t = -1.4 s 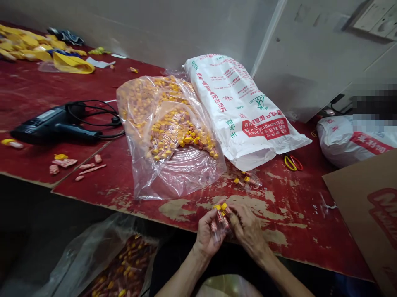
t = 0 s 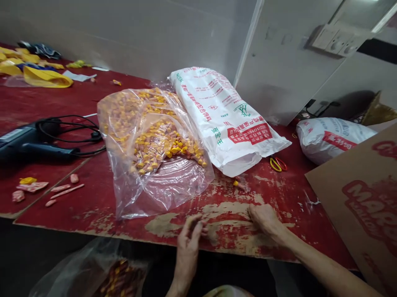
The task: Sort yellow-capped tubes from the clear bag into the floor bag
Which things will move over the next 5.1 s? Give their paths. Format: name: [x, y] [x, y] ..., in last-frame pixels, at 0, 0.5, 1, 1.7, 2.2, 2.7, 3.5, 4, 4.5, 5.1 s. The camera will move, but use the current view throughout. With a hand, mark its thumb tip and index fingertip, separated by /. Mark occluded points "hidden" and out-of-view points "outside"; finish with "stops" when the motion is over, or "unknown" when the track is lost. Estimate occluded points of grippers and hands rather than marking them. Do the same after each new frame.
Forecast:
yellow-capped tube: hidden [211, 231] [213, 232] [212, 231] [212, 232] [211, 230] [161, 256] hidden hidden hidden
yellow-capped tube: [239, 185] [239, 186] [238, 206] [234, 212] [232, 217] hidden hidden hidden hidden hidden
yellow-capped tube: hidden hidden hidden hidden hidden hidden hidden [238, 183] [222, 204] [187, 248]
left hand: [202, 224]/[199, 218] [213, 220]/[212, 217] [210, 219]/[211, 216] [208, 213]/[214, 211] [206, 218]/[213, 215] [204, 214]/[208, 213] [160, 249]/[159, 236] unknown
right hand: [255, 212]/[253, 214] [239, 189]/[238, 185] [243, 207]/[248, 211] [238, 204]/[239, 205] [233, 208]/[238, 214] [233, 212]/[232, 212] [234, 190]/[231, 186] [241, 187]/[241, 187] [243, 209]/[245, 214] [226, 208]/[223, 200]

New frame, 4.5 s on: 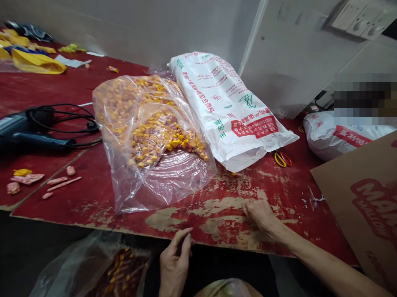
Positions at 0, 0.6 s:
yellow-capped tube: [224, 200] [188, 246]
left hand: [193, 236]/[191, 231] [179, 240]/[184, 234]
right hand: [245, 205]/[247, 210] [229, 205]/[225, 196]

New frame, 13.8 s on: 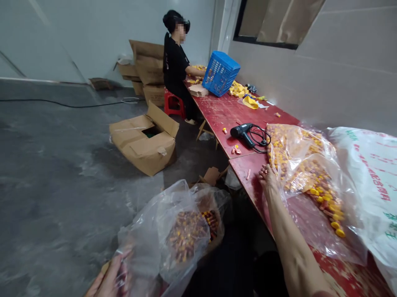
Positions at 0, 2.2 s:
nearly empty clear plastic bag: [158, 239] [150, 256]
left hand: [128, 252]/[131, 249] [113, 267]/[117, 264]
right hand: [269, 160]/[266, 169] [248, 175]/[248, 178]

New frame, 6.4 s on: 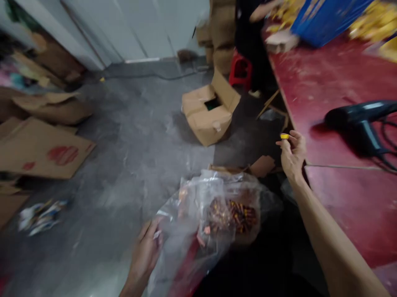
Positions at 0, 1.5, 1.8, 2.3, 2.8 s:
nearly empty clear plastic bag: [183, 235] [114, 283] outside hidden hidden
left hand: [159, 216]/[162, 218] [35, 280]/[42, 266] outside/[85, 274] outside unknown
right hand: [285, 141]/[290, 133] [204, 261]/[188, 249] outside unknown

